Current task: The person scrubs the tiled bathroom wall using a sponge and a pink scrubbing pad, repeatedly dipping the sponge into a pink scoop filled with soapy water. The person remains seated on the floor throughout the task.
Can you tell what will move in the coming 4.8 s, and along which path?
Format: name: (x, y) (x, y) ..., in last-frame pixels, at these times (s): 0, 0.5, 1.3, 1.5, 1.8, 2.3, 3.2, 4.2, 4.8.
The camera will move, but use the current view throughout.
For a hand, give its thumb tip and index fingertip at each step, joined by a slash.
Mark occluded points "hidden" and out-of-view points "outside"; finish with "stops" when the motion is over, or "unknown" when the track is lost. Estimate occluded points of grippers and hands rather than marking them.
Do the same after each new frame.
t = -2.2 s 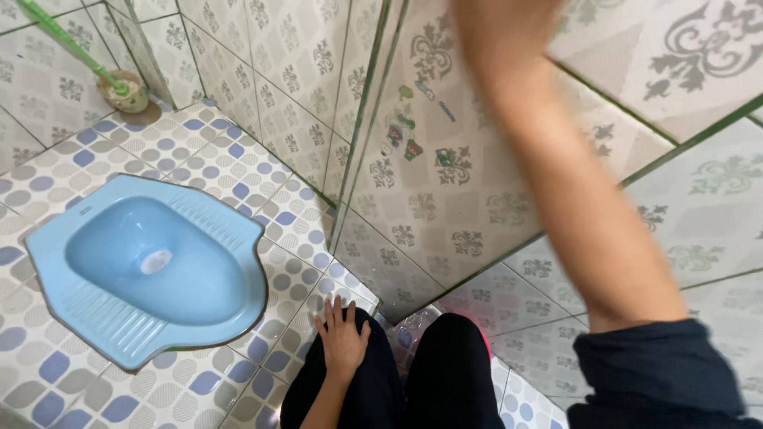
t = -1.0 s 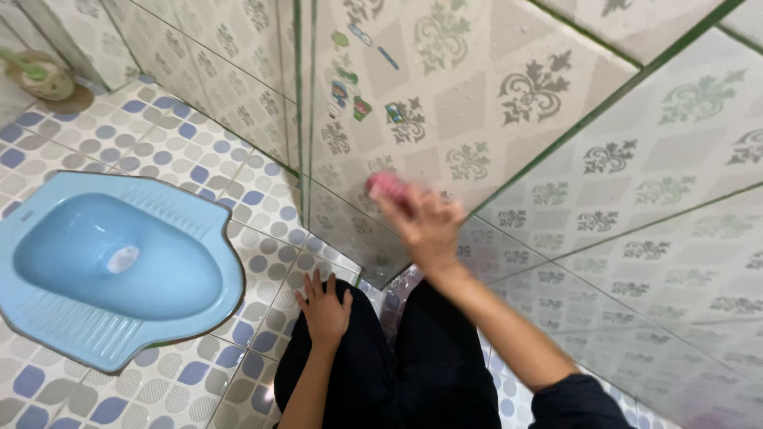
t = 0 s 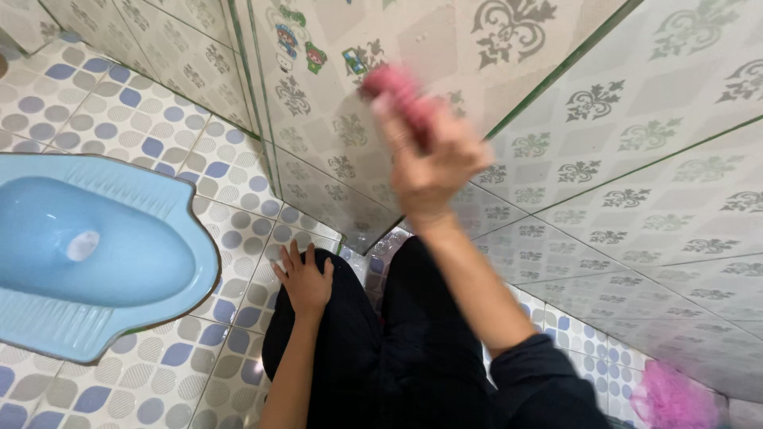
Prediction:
pink scrubbing pad: (402, 100) (364, 200) (540, 17) (466, 70) (402, 158) (382, 166) (403, 152) (563, 135) outside
left hand: (329, 260)/(310, 246) (329, 260)/(311, 244) (329, 256)/(311, 242) (332, 259)/(314, 244) (330, 257)/(312, 243) (330, 259)/(312, 244) (366, 185)/(368, 157) (594, 160)/(589, 129) outside
right hand: (396, 129)/(387, 113) (371, 208)/(350, 196) (487, 65)/(500, 44) (461, 101)/(450, 86) (410, 167)/(393, 152) (381, 168)/(371, 153) (412, 179)/(422, 159) (447, 177)/(487, 154) (446, 177)/(485, 153)

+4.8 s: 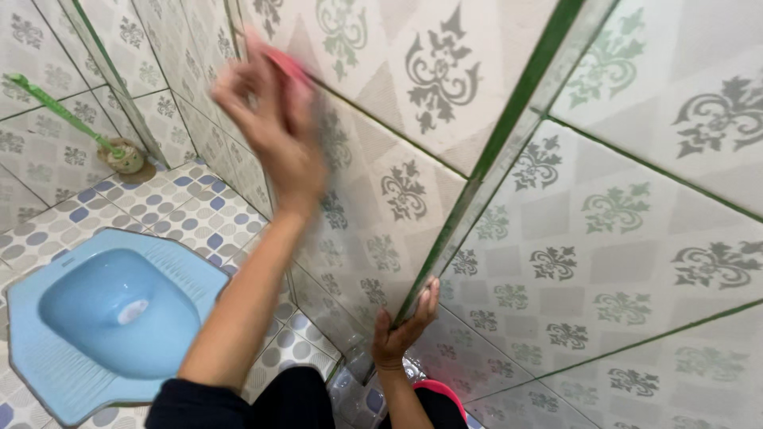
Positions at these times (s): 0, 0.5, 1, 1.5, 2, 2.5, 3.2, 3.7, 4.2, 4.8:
pink scrubbing pad: (287, 81) (240, 34) (284, 30) (388, 290) (311, 210) (233, 104) (400, 62) (395, 307) (317, 5) (249, 28)
left hand: (311, 99)/(242, 51) (269, 37)/outside (286, 62)/(277, 43) (409, 293)/(381, 269) (323, 221)/(304, 196) (244, 101)/(203, 75) (456, 90)/outside (422, 324)/(414, 295) outside (267, 28)/outside

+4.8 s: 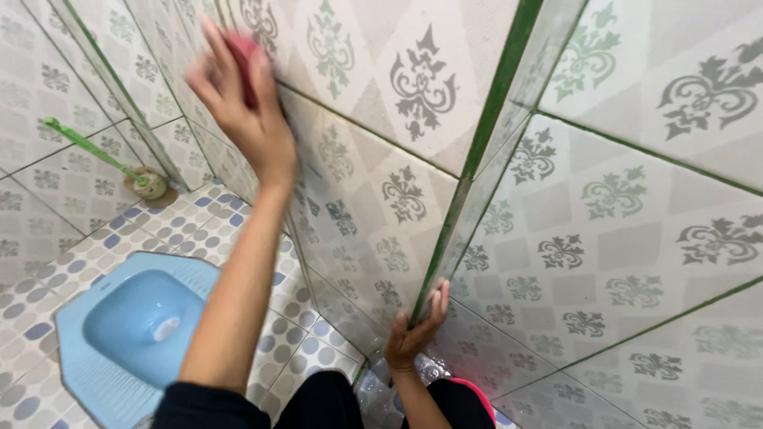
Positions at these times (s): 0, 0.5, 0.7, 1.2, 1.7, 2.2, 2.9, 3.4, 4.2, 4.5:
pink scrubbing pad: (247, 66) (328, 80) (216, 57) (269, 102) (345, 276) (436, 390) outside outside (523, 115) (499, 203)
left hand: (263, 63)/(217, 36) (345, 98)/(304, 72) (232, 48)/(181, 21) (287, 107)/(238, 80) (357, 277)/(333, 250) (433, 369)/(413, 309) (455, 223)/(424, 137) (487, 214)/(443, 136) (457, 241)/(419, 176) (452, 266)/(413, 217)
right hand: (402, 311)/(439, 291) (401, 316)/(438, 294) (400, 316)/(436, 296) (403, 311)/(439, 291) (402, 310)/(439, 291) (438, 418)/(439, 372) (567, 57)/outside outside (506, 182)/(545, 133) (483, 226)/(522, 186)

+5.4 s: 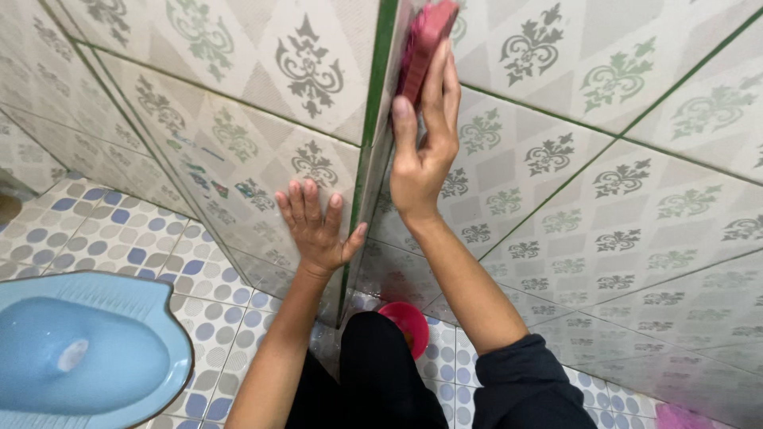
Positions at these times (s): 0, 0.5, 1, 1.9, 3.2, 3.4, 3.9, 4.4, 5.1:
pink scrubbing pad: (423, 54) (418, 77) (279, 161) (133, 132) (101, 202) (159, 233) (239, 275) (245, 275) (264, 299)
left hand: (362, 221)/(336, 194) (347, 247)/(328, 214) (263, 357)/(253, 334) (256, 346)/(238, 328) (249, 346)/(234, 330) (249, 348)/(233, 334) (250, 347)/(234, 333) (250, 351)/(235, 336) (252, 353)/(237, 339)
right hand: (404, 122)/(435, 85) (404, 135)/(434, 96) (307, 174)/(258, 165) (171, 136)/(64, 122) (120, 166)/(10, 187) (62, 54)/outside (254, 293)/(217, 283) (279, 283)/(229, 278) (280, 310)/(247, 299)

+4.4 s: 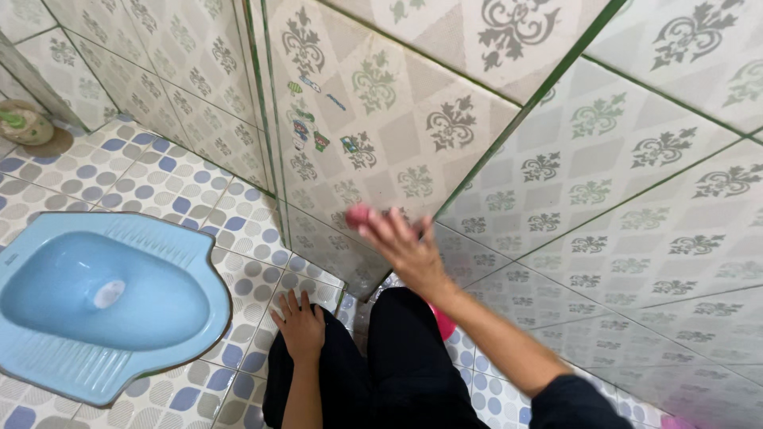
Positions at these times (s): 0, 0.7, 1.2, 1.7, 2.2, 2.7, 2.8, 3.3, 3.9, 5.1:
pink scrubbing pad: (370, 220) (367, 250) (366, 185) (463, 118) (392, 168) (354, 226) (366, 163) (296, 189) (296, 186) (374, 134)
right hand: (395, 233)/(360, 220) (378, 263)/(354, 247) (384, 193)/(358, 189) (455, 163)/(435, 144) (412, 190)/(388, 182) (369, 234)/(346, 225) (390, 177)/(362, 174) (312, 204)/(282, 185) (309, 193)/(282, 178) (404, 144)/(383, 128)

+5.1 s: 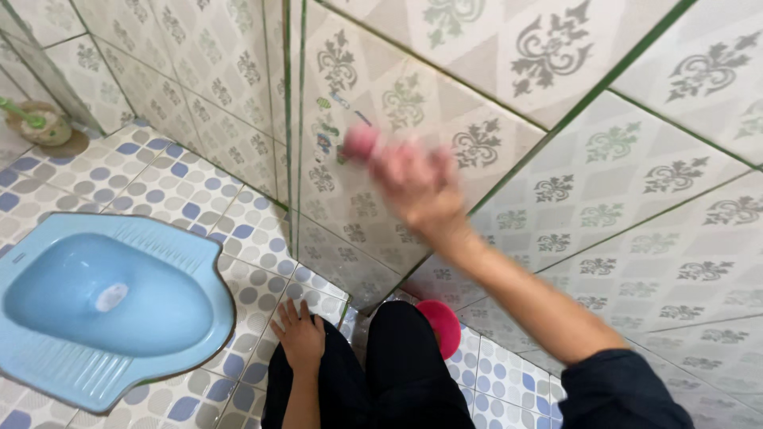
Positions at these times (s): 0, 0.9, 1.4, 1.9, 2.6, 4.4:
pink scrubbing pad: (376, 150) (474, 115) (278, 29) (392, 83) (553, 145) outside
left hand: (316, 316)/(300, 301) (316, 312)/(300, 298) (314, 315)/(298, 301) (314, 318)/(299, 302) (379, 274)/(366, 252) (377, 12)/outside
right hand: (405, 161)/(384, 144) (483, 152)/(474, 134) (304, 70)/(271, 44) (405, 111)/(380, 87) (537, 172)/(535, 154) (431, 220)/(482, 199)

